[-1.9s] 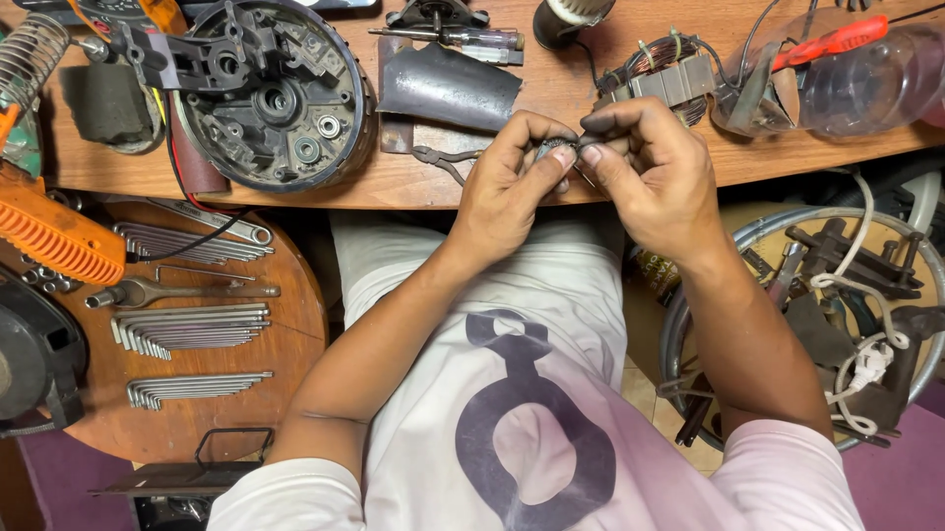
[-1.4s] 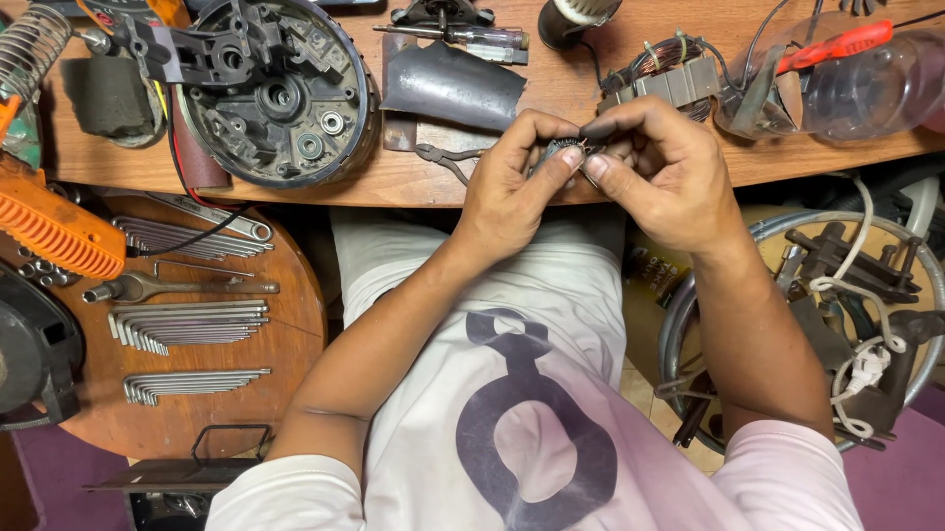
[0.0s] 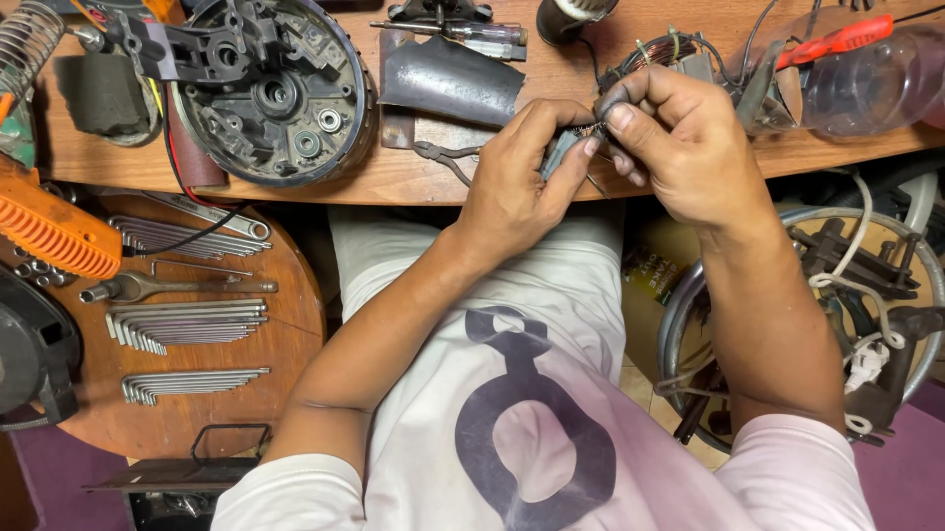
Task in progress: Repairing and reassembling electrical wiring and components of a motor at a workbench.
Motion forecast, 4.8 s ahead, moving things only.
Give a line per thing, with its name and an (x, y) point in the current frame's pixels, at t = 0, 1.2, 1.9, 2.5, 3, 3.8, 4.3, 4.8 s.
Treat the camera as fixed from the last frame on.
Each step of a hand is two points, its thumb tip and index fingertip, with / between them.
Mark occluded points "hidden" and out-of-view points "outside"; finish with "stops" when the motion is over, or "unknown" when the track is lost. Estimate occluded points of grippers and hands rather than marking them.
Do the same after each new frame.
carbon brush with spring and copper lead: (564, 146) (574, 146) (590, 160) (571, 164) (576, 157) (570, 151) (573, 156) (576, 168)
left hand: (588, 144)/(587, 123) (589, 153)/(581, 140) (598, 172)/(587, 168) (598, 179)/(587, 152) (587, 168)/(592, 145) (583, 160)/(583, 137) (585, 166)/(580, 144) (574, 154)/(572, 139)
right hand: (608, 108)/(610, 124) (618, 127)/(614, 129) (613, 156)/(614, 157) (599, 161)/(607, 157) (605, 155)/(613, 152) (610, 150)/(609, 144) (604, 151)/(609, 147) (610, 148)/(620, 150)

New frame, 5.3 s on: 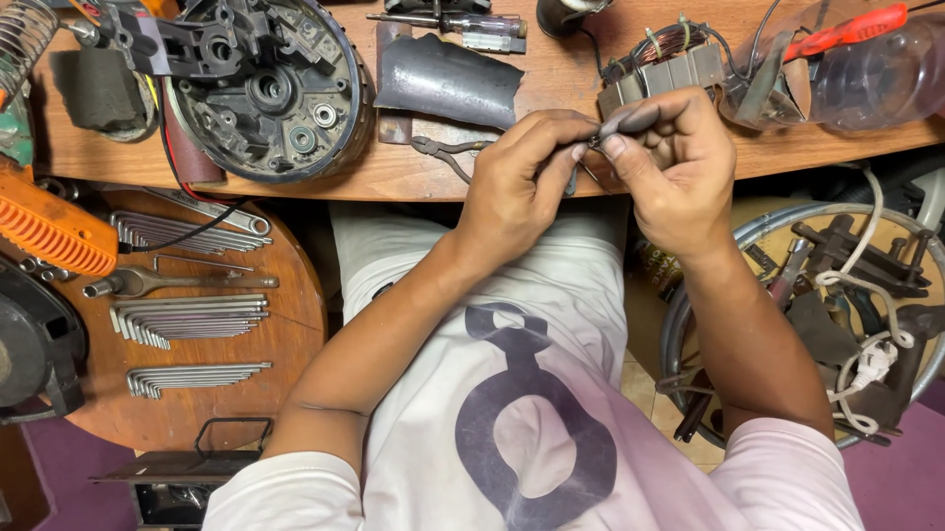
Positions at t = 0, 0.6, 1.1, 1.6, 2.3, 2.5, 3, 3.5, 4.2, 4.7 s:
carbon brush with spring and copper lead: (574, 170) (577, 181) (562, 180) (580, 183) (598, 177) (608, 176) (603, 178) (608, 180) (594, 183) (583, 163)
left hand: (576, 148)/(593, 132) (580, 143)/(590, 131) (582, 141)/(591, 148) (586, 151)/(589, 138) (592, 147)/(599, 121) (599, 144)/(597, 137) (589, 138)/(589, 138) (593, 145)/(591, 140) (578, 148)/(579, 148) (583, 136)/(586, 133)
right hand: (613, 137)/(636, 126) (595, 139)/(595, 122) (618, 124)/(603, 121) (616, 128)/(604, 114) (622, 126)/(617, 113) (622, 135)/(623, 114) (611, 143)/(617, 121) (614, 137)/(619, 124) (592, 139)/(596, 128) (592, 140)/(602, 134)

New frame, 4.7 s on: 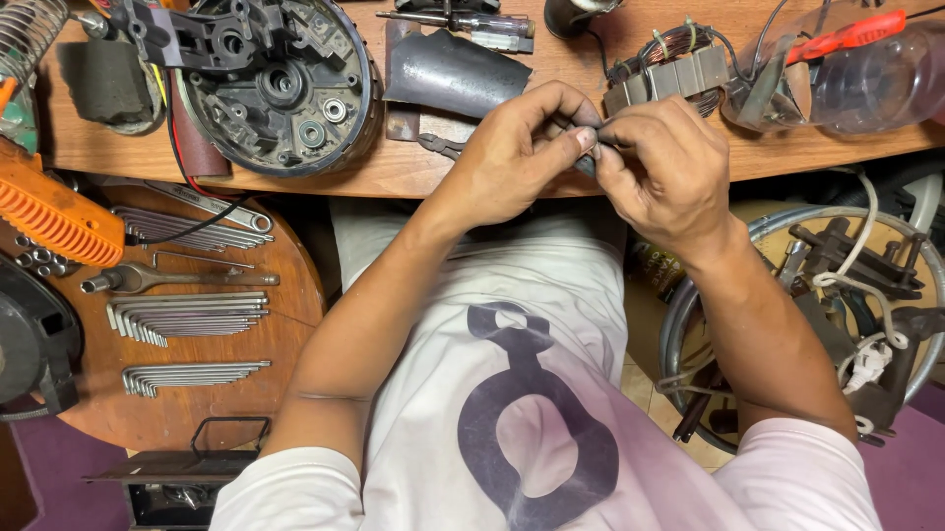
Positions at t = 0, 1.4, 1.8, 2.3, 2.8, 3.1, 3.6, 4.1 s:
carbon brush with spring and copper lead: (588, 164) (588, 171) (592, 182) (593, 191) (597, 186) (584, 176) (558, 141) (568, 140)
left hand: (588, 137)/(592, 134) (583, 152)/(583, 148) (581, 150)/(579, 148) (586, 151)/(591, 148) (582, 146)/(594, 140) (580, 144)/(591, 131) (576, 130)/(588, 114) (594, 135)/(593, 124)
right hand: (598, 141)/(608, 135) (599, 148)/(606, 142) (608, 144)/(603, 129) (614, 141)/(606, 122) (614, 144)/(624, 121) (615, 143)/(613, 125) (622, 136)/(621, 118) (628, 129)/(621, 111)

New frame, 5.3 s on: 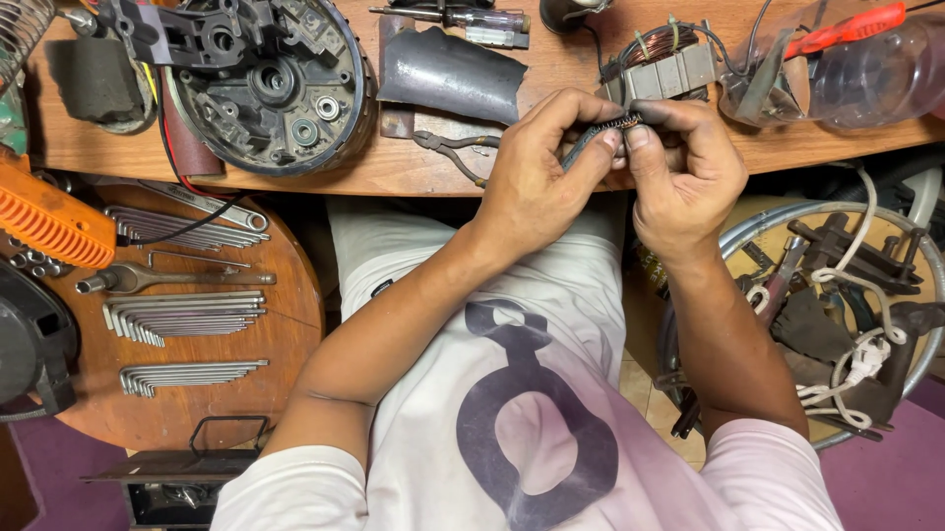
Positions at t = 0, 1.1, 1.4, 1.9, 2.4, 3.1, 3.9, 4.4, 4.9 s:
carbon brush with spring and copper lead: (592, 137) (611, 130) (611, 129) (618, 131) (594, 157) (610, 167) (612, 174) (601, 159) (603, 160)
left hand: (610, 135)/(617, 121) (600, 135)/(621, 121) (599, 137)/(613, 122) (610, 124)/(609, 131) (607, 114)/(606, 130) (605, 140)/(619, 122) (612, 144)/(612, 135) (594, 141)/(604, 133) (595, 144)/(596, 136)
right hand: (641, 126)/(646, 110) (647, 131)/(647, 112) (644, 129)/(647, 112) (633, 134)/(636, 118) (632, 135)/(634, 115) (634, 134)/(648, 120) (631, 133)/(638, 123) (616, 132)/(627, 127) (614, 137)/(617, 135)

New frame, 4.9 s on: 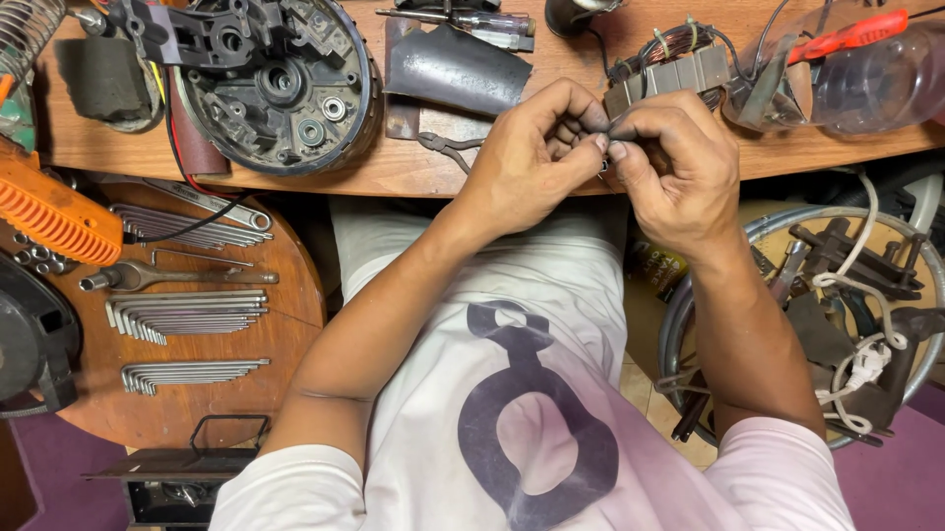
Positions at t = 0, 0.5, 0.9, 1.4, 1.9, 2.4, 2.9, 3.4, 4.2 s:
carbon brush with spring and copper lead: (605, 161) (604, 145) (605, 159) (606, 160) (605, 156) (597, 169) (619, 137) (625, 138) (612, 136)
left hand: (598, 144)/(599, 136) (590, 154)/(590, 140) (598, 148)/(596, 139) (602, 145)/(596, 139) (605, 144)/(598, 141) (604, 142)/(607, 141) (614, 147)/(614, 137) (619, 148)/(622, 139) (605, 145)/(607, 132)
right hand: (617, 138)/(619, 135) (616, 143)/(618, 132) (622, 141)/(622, 132) (620, 150)/(624, 133) (621, 139)/(632, 129) (624, 138)/(625, 134) (632, 136)/(641, 132) (647, 133)/(649, 131) (626, 136)/(633, 132)

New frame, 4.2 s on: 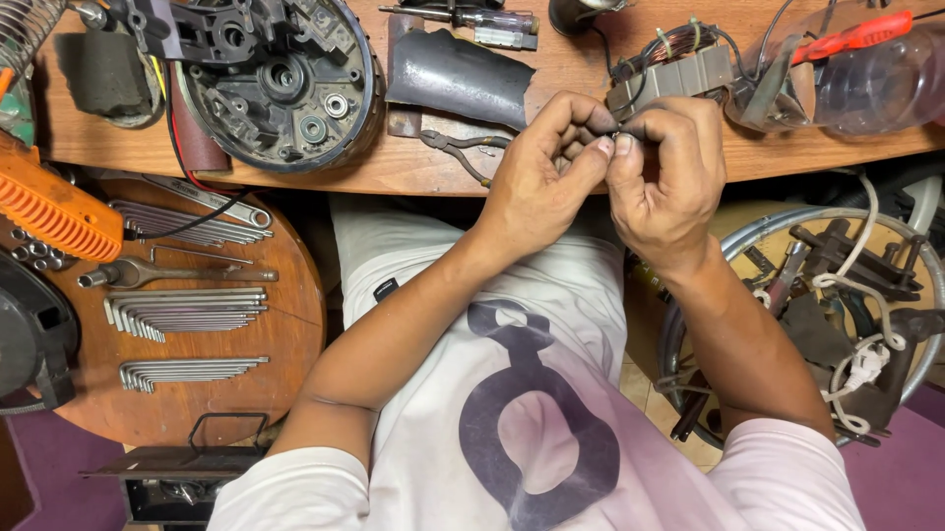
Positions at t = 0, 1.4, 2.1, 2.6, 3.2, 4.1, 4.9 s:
carbon brush with spring and copper lead: (613, 137) (600, 150) (581, 152) (570, 153) (572, 151) hidden (596, 154)

